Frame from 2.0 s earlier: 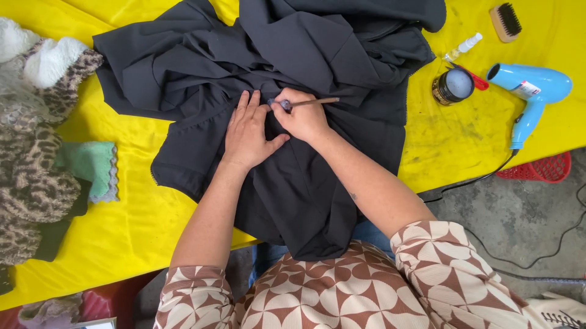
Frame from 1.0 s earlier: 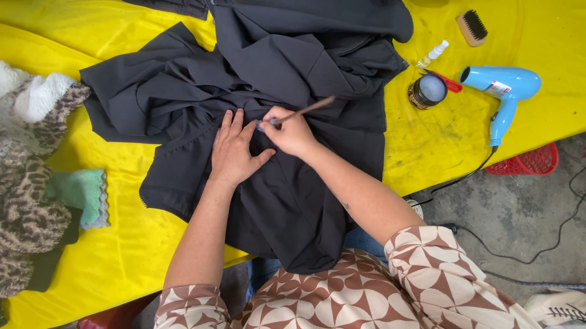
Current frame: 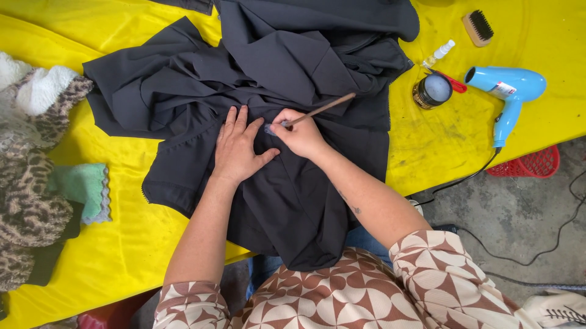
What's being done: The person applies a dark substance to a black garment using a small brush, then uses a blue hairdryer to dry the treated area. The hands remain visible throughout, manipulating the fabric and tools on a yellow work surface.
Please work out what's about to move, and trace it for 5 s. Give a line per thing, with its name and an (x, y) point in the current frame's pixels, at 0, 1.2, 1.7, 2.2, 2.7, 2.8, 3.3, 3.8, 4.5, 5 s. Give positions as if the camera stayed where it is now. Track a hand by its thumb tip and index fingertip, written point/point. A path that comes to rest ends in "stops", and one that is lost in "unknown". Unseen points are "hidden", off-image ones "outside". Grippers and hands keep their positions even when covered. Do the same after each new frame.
small brush with long wooden handle: (309, 114) (300, 135) (301, 134) (302, 138) (312, 137) (310, 144) (315, 149) (311, 146) (296, 128) (308, 140)
left hand: (277, 154)/(261, 122) (279, 158)/(265, 125) (280, 161)/(265, 125) (282, 168)/(265, 124) (283, 174)/(265, 125) (283, 174)/(265, 125) (283, 174)/(265, 125) (282, 175)/(264, 126) (281, 175)/(263, 124) (276, 166)/(258, 118)
right hand: (274, 126)/(271, 124) (271, 139)/(273, 137) (273, 141)/(272, 138) (274, 144)/(275, 142) (281, 147)/(281, 146) (281, 153)/(282, 153) (287, 157)/(285, 156) (281, 150)/(284, 150) (276, 132)/(280, 132) (276, 139)/(281, 134)

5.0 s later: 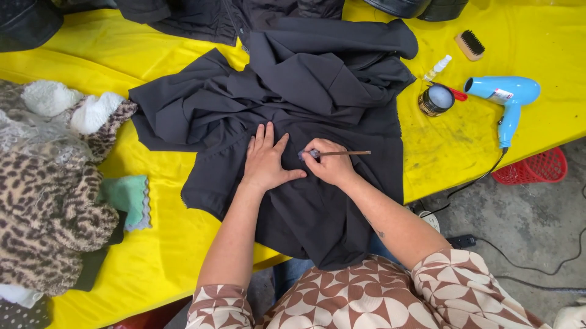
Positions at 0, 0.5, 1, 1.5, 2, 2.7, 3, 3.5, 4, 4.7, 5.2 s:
small brush with long wooden handle: (332, 154) (343, 143) (338, 150) (342, 151) (326, 158) (329, 145) (341, 163) (336, 162) (335, 156) (315, 154) (316, 156)
black garment: (294, 133) (296, 123) (301, 132) (303, 150) (301, 145) stops
left hand: (305, 178)/(286, 137) (301, 171)/(295, 150) (305, 190)/(298, 168) (308, 178)/(299, 151) (311, 184)/(298, 147) (315, 189)/(297, 148) (317, 197)/(299, 148) (315, 198)/(297, 148) (315, 198)/(297, 148) (317, 197)/(296, 148) (306, 181)/(287, 149)
right hand: (304, 154)/(307, 150) (311, 147)/(314, 138) (312, 161)/(314, 154) (310, 163)/(312, 155) (304, 164)/(306, 158) (304, 155)/(308, 150) (309, 169)/(311, 165) (306, 169)/(309, 165) (302, 166)/(304, 161) (298, 164)/(302, 161) (297, 164)/(299, 159)

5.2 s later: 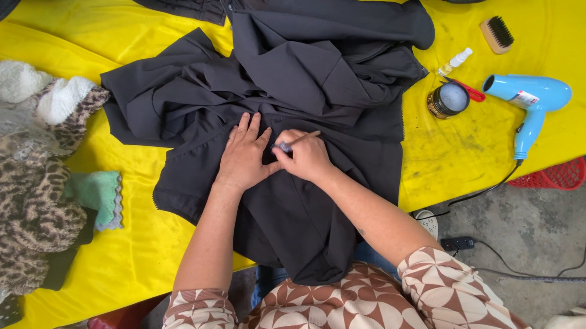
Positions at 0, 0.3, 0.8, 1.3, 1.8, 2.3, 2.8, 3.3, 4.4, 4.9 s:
small brush with long wooden handle: (296, 142) (307, 132) (297, 129) (298, 133) (293, 130) (292, 127) (288, 128) (288, 125) (294, 118) (318, 133)
left hand: (284, 167)/(268, 131) (288, 171)/(269, 130) (288, 170)/(269, 129) (288, 172)/(269, 130) (288, 172)/(269, 130) (289, 172)/(269, 131) (289, 173)/(269, 131) (289, 173)/(269, 131) (288, 174)/(270, 137) (289, 172)/(280, 138)
right hand: (275, 149)/(278, 144) (276, 139)/(278, 134) (277, 140)/(281, 135) (282, 138)/(288, 136) (278, 136)/(284, 133) (277, 133)/(283, 129) (275, 131)/(280, 125) (274, 126)/(279, 122) (271, 118)/(275, 111) (291, 136)/(297, 132)

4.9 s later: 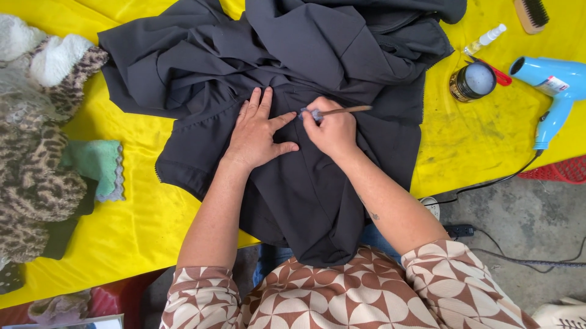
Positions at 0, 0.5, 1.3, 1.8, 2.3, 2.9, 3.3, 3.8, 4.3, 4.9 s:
small brush with long wooden handle: (333, 111) (334, 119) (338, 127) (333, 126) (336, 120) (353, 126) (339, 123) (330, 132) (321, 138) (336, 128)
left hand: (299, 152)/(292, 115) (300, 162)/(293, 115) (299, 162)/(292, 115) (300, 161)/(292, 113) (301, 160)/(292, 113) (298, 165)/(292, 114) (297, 165)/(290, 114) stops
right hand: (303, 114)/(310, 109) (305, 126)/(311, 122) (296, 133)/(299, 127) (293, 134)/(298, 126) (302, 129)/(304, 125) (307, 130)/(310, 127) (305, 128)/(310, 123) (298, 139)/(305, 137) (292, 143)/(298, 139) (307, 133)/(313, 131)

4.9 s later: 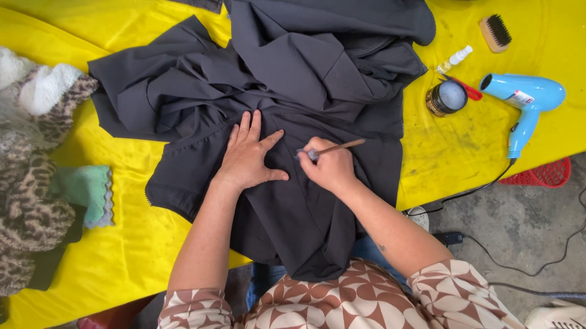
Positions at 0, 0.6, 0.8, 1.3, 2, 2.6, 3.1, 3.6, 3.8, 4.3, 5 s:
small brush with long wooden handle: (329, 150) (341, 145) (324, 164) (373, 120) (364, 92) (373, 149) (339, 141) (327, 144) (336, 155) (331, 152) (329, 154)
left hand: (290, 184)/(280, 135) (289, 183)/(281, 135) (289, 184)/(281, 136) (291, 184)/(281, 134) (288, 181)/(285, 126) (290, 182)/(291, 158) (301, 198)/(286, 156) stops
right hand: (301, 156)/(306, 154) (300, 155)/(303, 151) (293, 168)/(297, 164) (325, 124)/(326, 121) (323, 103)/(336, 112) (315, 148)/(317, 144) (305, 153)/(309, 149) (298, 153)/(303, 148) (298, 165)/(302, 160) (300, 158)/(304, 155) (299, 159)/(302, 157)

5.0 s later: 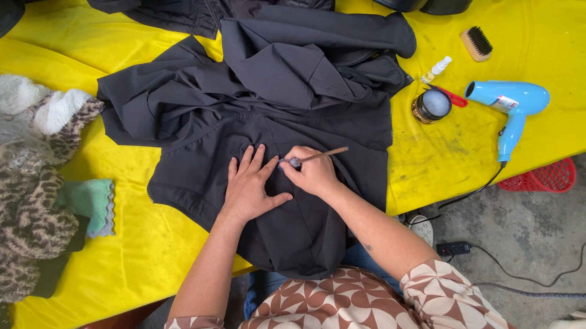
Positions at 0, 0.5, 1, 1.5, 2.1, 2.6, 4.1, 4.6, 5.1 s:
small brush with long wooden handle: (312, 157) (316, 149) (318, 146) (315, 146) (327, 148) (320, 154) (314, 182) (323, 178) (332, 195)
left hand: (290, 200)/(277, 160) (290, 202)/(277, 163) (291, 202)/(277, 164) (291, 204)/(276, 163) (292, 204)/(272, 162) (292, 204)/(274, 162) (291, 204)/(281, 166) (282, 198)/(281, 166) (282, 190)/(280, 166)
right hand: (284, 163)/(287, 161) (284, 163)/(284, 161) (283, 161)/(283, 157) (281, 173)/(280, 172) (285, 162)/(283, 159) (282, 178)/(282, 176) (286, 192)/(289, 189) (290, 195)/(293, 193) (296, 195)/(299, 193)

